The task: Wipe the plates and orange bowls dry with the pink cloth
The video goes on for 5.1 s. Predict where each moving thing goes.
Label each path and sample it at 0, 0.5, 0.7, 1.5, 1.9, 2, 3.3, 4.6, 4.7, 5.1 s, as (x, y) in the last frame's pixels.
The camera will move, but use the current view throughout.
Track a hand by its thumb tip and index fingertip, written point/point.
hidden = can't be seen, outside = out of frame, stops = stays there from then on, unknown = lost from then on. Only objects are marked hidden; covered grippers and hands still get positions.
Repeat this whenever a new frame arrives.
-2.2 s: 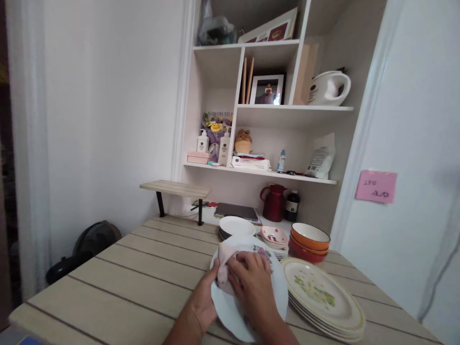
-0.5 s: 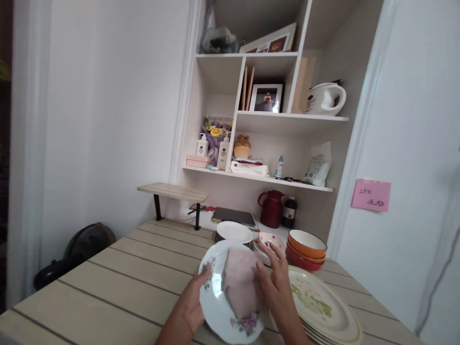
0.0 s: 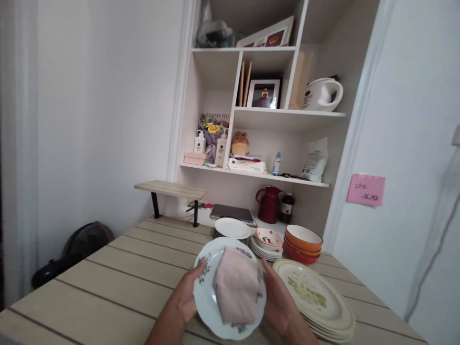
white plate with purple flowers: (230, 288) (227, 296) (226, 288) (226, 283) (235, 275) (241, 271) (231, 277) (239, 269) (229, 275) (231, 275)
pink cloth: (237, 285) (232, 294) (232, 287) (240, 266) (227, 261) (233, 278) (216, 250) (251, 291) (256, 296) (230, 250)
left hand: (211, 261)/(220, 262) (206, 259)/(206, 253) unknown
right hand: (256, 257)/(236, 264) (249, 266)/(229, 274) (252, 263)/(229, 269) (253, 260)/(231, 261) (260, 257)/(240, 256) (263, 257)/(243, 258) (257, 259)/(238, 254) (265, 256)/(247, 254) (257, 258)/(240, 258) (260, 256)/(238, 249)

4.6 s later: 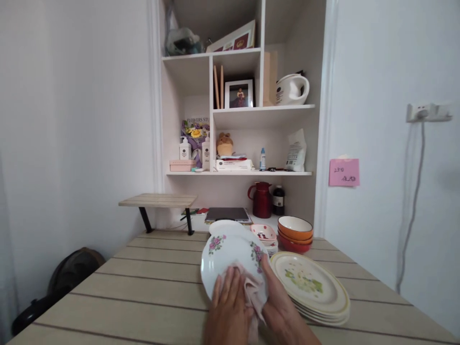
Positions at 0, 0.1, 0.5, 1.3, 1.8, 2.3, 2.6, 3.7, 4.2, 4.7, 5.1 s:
white plate with purple flowers: (234, 272) (224, 280) (227, 280) (222, 291) (223, 285) (230, 280) (226, 277) (240, 273) (239, 285) (227, 279) (240, 291)
pink cloth: (249, 292) (253, 297) (224, 255) (221, 256) (243, 290) (230, 269) (244, 275) (235, 271) (235, 285) (219, 279) (220, 272)
left hand: (240, 301)/(244, 274) (242, 296)/(250, 269) (219, 257)/(222, 236) (216, 256)/(220, 238) (228, 300)/(244, 271) (226, 270)/(223, 244) (247, 291)/(251, 264) (198, 256)/(210, 251) (208, 268)/(225, 263) (203, 268)/(212, 257) (214, 272)/(219, 259)
right hand: (258, 254)/(240, 255) (250, 258)/(234, 261) (252, 255)/(231, 252) (247, 258)/(228, 258) (250, 260)/(227, 265) (255, 256)/(234, 255) (254, 256)/(237, 260) (259, 256)/(248, 258) (258, 256)/(262, 248) (226, 297)/(223, 267) (229, 289)/(216, 271)

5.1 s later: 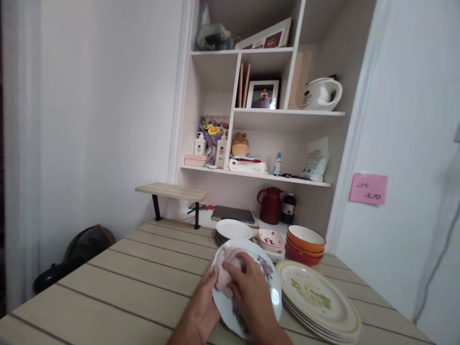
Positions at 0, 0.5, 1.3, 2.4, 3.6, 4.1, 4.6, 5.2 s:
white plate with purple flowers: (247, 289) (241, 281) (224, 268) (247, 290) (229, 272) (247, 301) (247, 300) (226, 273)
pink cloth: (227, 267) (252, 275) (240, 268) (231, 256) (223, 295) (242, 259) (223, 270) (239, 265)
left hand: (222, 266)/(227, 256) (215, 263)/(216, 248) (202, 257)/(201, 245) (221, 266)/(223, 253) (209, 260)/(208, 251) (227, 272)/(228, 259) (226, 270)/(225, 257) (204, 257)/(205, 250)
right hand: (235, 286)/(223, 267) (262, 286)/(250, 273) (246, 281)/(238, 272) (240, 265)/(228, 248) (236, 303)/(222, 288) (254, 267)/(247, 248) (232, 279)/(223, 258) (252, 273)/(240, 254)

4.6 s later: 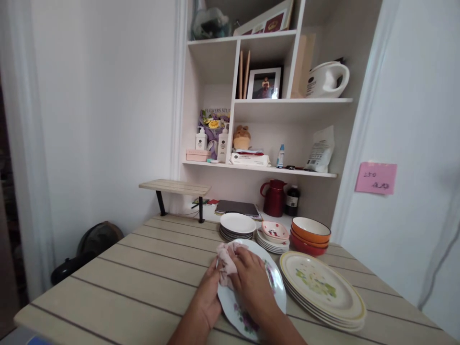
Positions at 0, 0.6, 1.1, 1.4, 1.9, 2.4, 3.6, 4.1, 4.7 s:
white plate with purple flowers: (251, 289) (230, 264) (234, 261) (240, 274) (237, 270) (258, 254) (227, 247) (245, 269) (243, 266)
pink cloth: (227, 262) (242, 256) (215, 284) (240, 253) (266, 253) (288, 247) (274, 246) (259, 269) (240, 262)
left hand: (230, 262)/(229, 249) (208, 250)/(209, 243) (212, 251)/(220, 248) (218, 253)/(220, 245) (212, 249)/(215, 241) (251, 290)/(249, 255) (227, 259)/(222, 246) (240, 273)/(243, 262) (236, 269)/(236, 257)
right hand: (236, 270)/(226, 251) (255, 264)/(243, 246) (218, 290)/(210, 268) (254, 262)/(243, 244) (253, 265)/(251, 253) (278, 258)/(280, 249) (284, 262)/(288, 234) (279, 267)/(268, 235) (245, 289)/(240, 246)

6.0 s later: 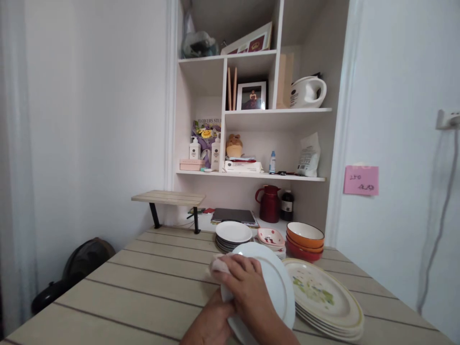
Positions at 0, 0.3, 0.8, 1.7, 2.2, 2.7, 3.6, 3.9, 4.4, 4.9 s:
white plate with purple flowers: (257, 293) (244, 282) (219, 258) (244, 275) (280, 256) (248, 272) (237, 288) (251, 268) (250, 272) (239, 296)
pink cloth: (222, 270) (261, 242) (215, 290) (232, 287) (236, 284) (230, 268) (218, 263) (245, 276) (238, 270) (213, 259)
left hand: (249, 290)/(245, 267) (232, 286)/(234, 269) (211, 265)/(217, 258) (239, 303)/(259, 285) (237, 295)/(234, 264) (228, 280)/(229, 259) (217, 271)/(219, 254) (235, 288)/(245, 267) (228, 283)/(237, 258) (209, 269)/(209, 249)
right hand: (227, 283)/(211, 275) (266, 256)/(256, 241) (220, 307)/(208, 294) (256, 268)/(248, 261) (288, 258)/(293, 252) (267, 262)/(259, 259) (256, 264)/(241, 264) (278, 255)/(260, 251) (276, 255)/(262, 251) (256, 266)/(244, 270)

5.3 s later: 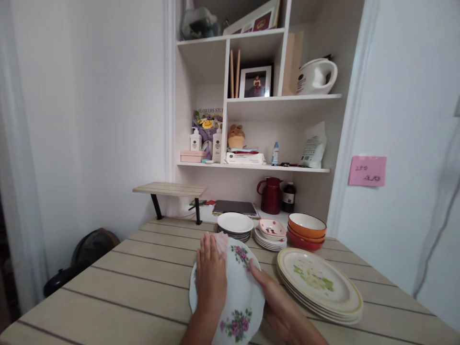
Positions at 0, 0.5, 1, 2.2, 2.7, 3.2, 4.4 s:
white plate with purple flowers: (227, 291) (232, 287) (246, 266) (233, 280) (240, 270) (238, 267) (251, 262)
pink cloth: (218, 246) (249, 262) (248, 280) (229, 236) (230, 256) (258, 274) (235, 252)
left hand: (220, 255)/(215, 236) (241, 274)/(251, 250) (232, 290)/(257, 281) (227, 246)/(227, 225) (226, 265)/(229, 243) (247, 286)/(257, 258) (230, 268)/(237, 264)
right hand: (248, 257)/(232, 261) (257, 252)/(238, 255) (273, 243)/(255, 244) (259, 250)/(241, 250) (263, 248)/(247, 247) (263, 249)/(249, 250) (275, 246)/(262, 245)

